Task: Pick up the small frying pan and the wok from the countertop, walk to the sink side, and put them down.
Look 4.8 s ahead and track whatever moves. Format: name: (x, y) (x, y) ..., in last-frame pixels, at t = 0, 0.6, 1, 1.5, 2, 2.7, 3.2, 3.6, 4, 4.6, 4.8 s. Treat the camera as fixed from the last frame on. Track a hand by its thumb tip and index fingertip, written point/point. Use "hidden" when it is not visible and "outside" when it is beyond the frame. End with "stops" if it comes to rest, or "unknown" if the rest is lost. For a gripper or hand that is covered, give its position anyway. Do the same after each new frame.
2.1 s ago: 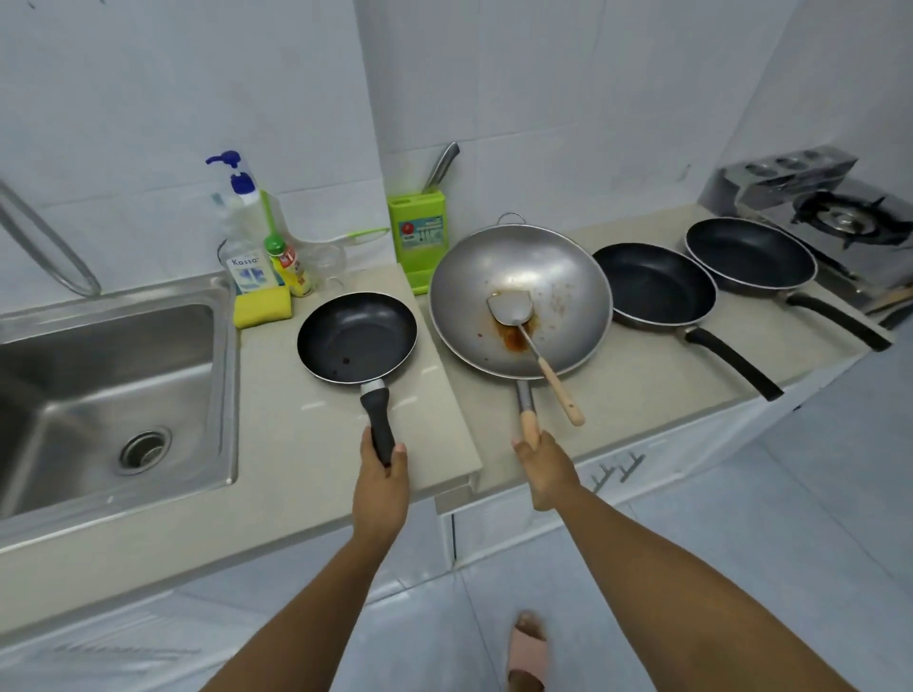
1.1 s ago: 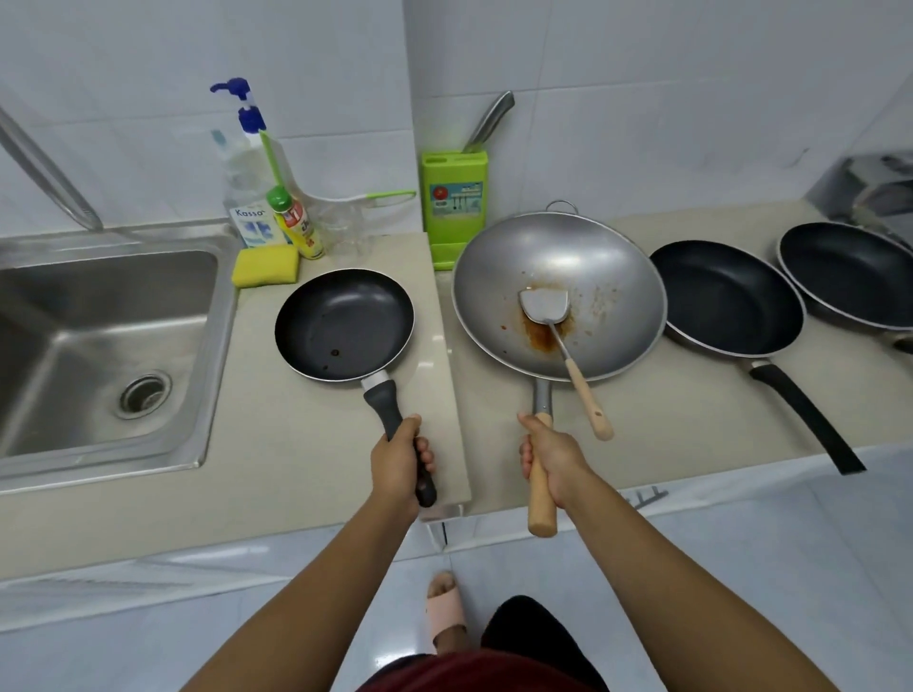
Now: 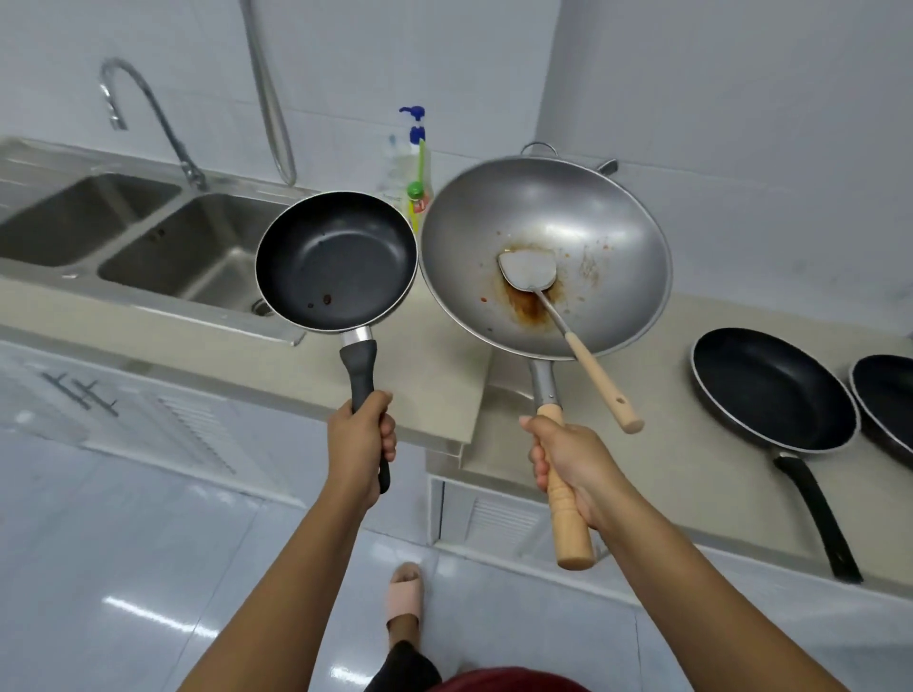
small black frying pan: (337, 263) outside outside outside outside outside outside outside outside outside outside
steel wok with wooden handle: (545, 258) (268, 282) outside outside outside outside outside outside outside outside outside
metal spatula with wooden handle: (556, 318) (301, 340) (22, 371) outside outside outside outside outside outside outside outside
left hand: (388, 397)/(379, 414) (93, 523)/(95, 562) outside outside outside outside outside outside outside outside outside
right hand: (522, 419)/(528, 438) (301, 455)/(313, 477) (26, 497)/(41, 516) outside outside outside outside outside outside outside outside

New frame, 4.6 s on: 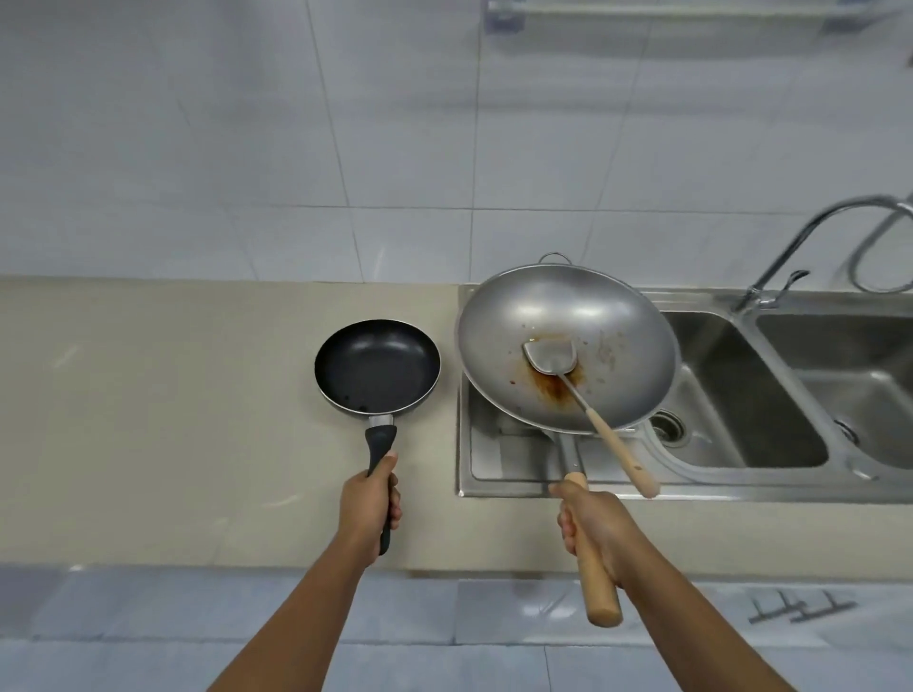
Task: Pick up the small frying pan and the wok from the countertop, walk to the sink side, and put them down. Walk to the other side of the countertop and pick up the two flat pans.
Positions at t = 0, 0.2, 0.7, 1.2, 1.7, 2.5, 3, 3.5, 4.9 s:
small black frying pan: (378, 367) (387, 367) (397, 367) (394, 368) (394, 357) (394, 357) hidden hidden hidden
left hand: (395, 458)/(395, 488) (389, 453)/(387, 482) (388, 451)/(387, 481) (383, 458)/(385, 484) (401, 534)/(385, 504) (868, 686)/(853, 615) outside outside outside
right hand: (553, 491)/(557, 515) (540, 491)/(544, 516) (527, 491)/(531, 517) (536, 498)/(539, 508) (543, 560)/(562, 513) outside outside outside outside

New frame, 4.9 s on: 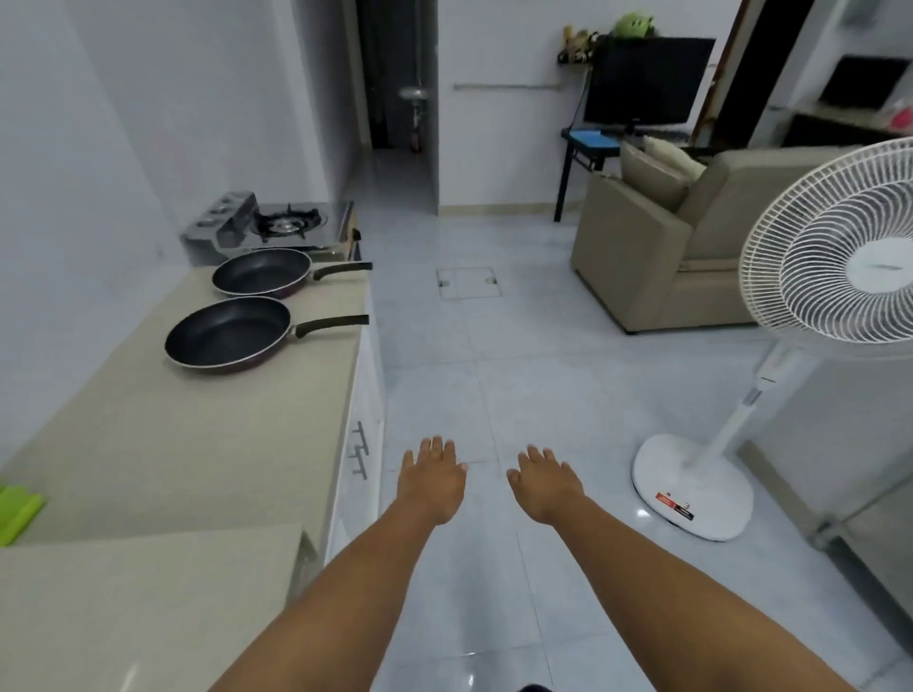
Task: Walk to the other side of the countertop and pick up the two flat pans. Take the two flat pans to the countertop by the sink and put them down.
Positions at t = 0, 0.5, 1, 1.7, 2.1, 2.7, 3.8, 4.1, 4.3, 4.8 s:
large black flat pan: (228, 332) (228, 332) (228, 332) (228, 332) (228, 332) (234, 333) (268, 326) (312, 325) (361, 331) (553, 407)
large black flat pan: (262, 273) (262, 273) (262, 273) (262, 273) (267, 266) (268, 261) (273, 253) (275, 268) (286, 290) (345, 371)
left hand: (457, 459)/(445, 434) (463, 343)/(449, 335) (406, 310)/(391, 307) (325, 319)/(304, 325) (326, 323)/(301, 329) (319, 325)/(320, 333) (346, 311)/(365, 314) (390, 302)/(402, 310) (433, 308)/(441, 317) (549, 369)/(544, 369)
right hand: (513, 467)/(523, 450) (510, 337)/(514, 334) (438, 298)/(439, 296) (344, 267)/(342, 262) (331, 275)/(336, 280) (330, 284)/(339, 276) (339, 263)/(353, 265) (356, 266)/(368, 268) (369, 277)/(380, 278) (421, 331)/(430, 325)

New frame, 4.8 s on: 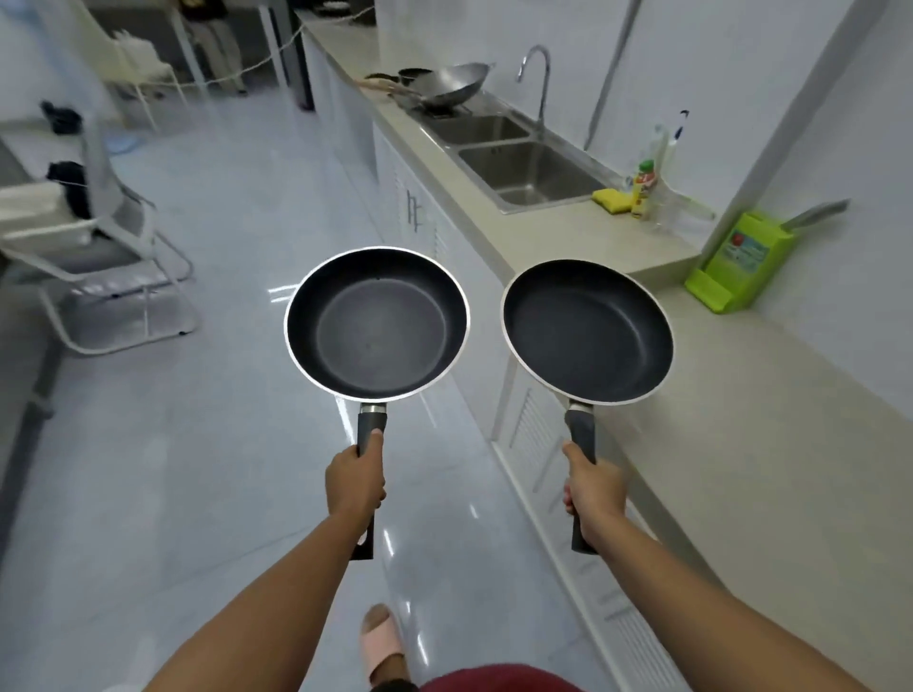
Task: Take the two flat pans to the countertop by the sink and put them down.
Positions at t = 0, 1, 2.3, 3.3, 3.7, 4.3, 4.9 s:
large black flat pan: (377, 324) (248, 190) (195, 82) (228, 39) (275, 28) (336, 31) (374, 46)
large black flat pan: (588, 331) (374, 176) (290, 88) (306, 47) (340, 35) (379, 45) (390, 54)
left hand: (374, 434)/(379, 465) (261, 252)/(271, 272) (200, 121)/(204, 135) (222, 66)/(224, 76) (261, 47)/(260, 57) (311, 42)/(307, 49) (343, 47)/(337, 52)
right hand: (567, 444)/(567, 474) (375, 234)/(378, 247) (286, 121)/(288, 131) (291, 72)/(289, 78) (317, 56)/(313, 63) (348, 59)/(344, 64) (360, 63)/(351, 66)

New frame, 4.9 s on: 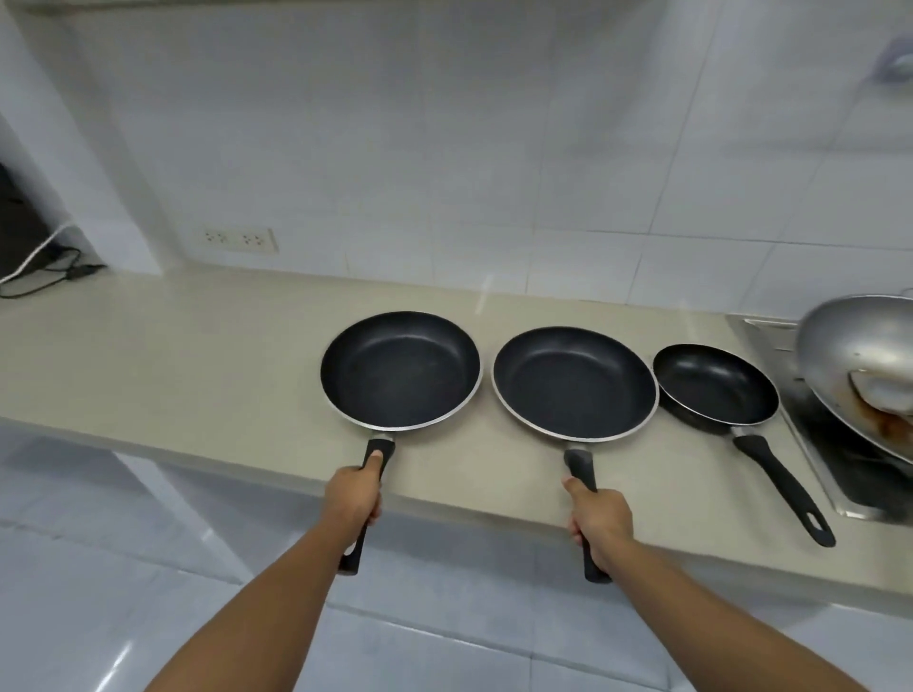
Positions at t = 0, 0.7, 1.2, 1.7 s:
large black flat pan: (401, 371) (407, 351) stops
large black flat pan: (575, 384) (561, 368) stops
left hand: (375, 455)/(379, 490) (379, 417)/(377, 451) (381, 411)/(380, 445) (387, 414)/(375, 427)
right hand: (569, 481)/(571, 516) (549, 456)/(547, 475) (549, 452)/(548, 471) (556, 445)/(561, 464)

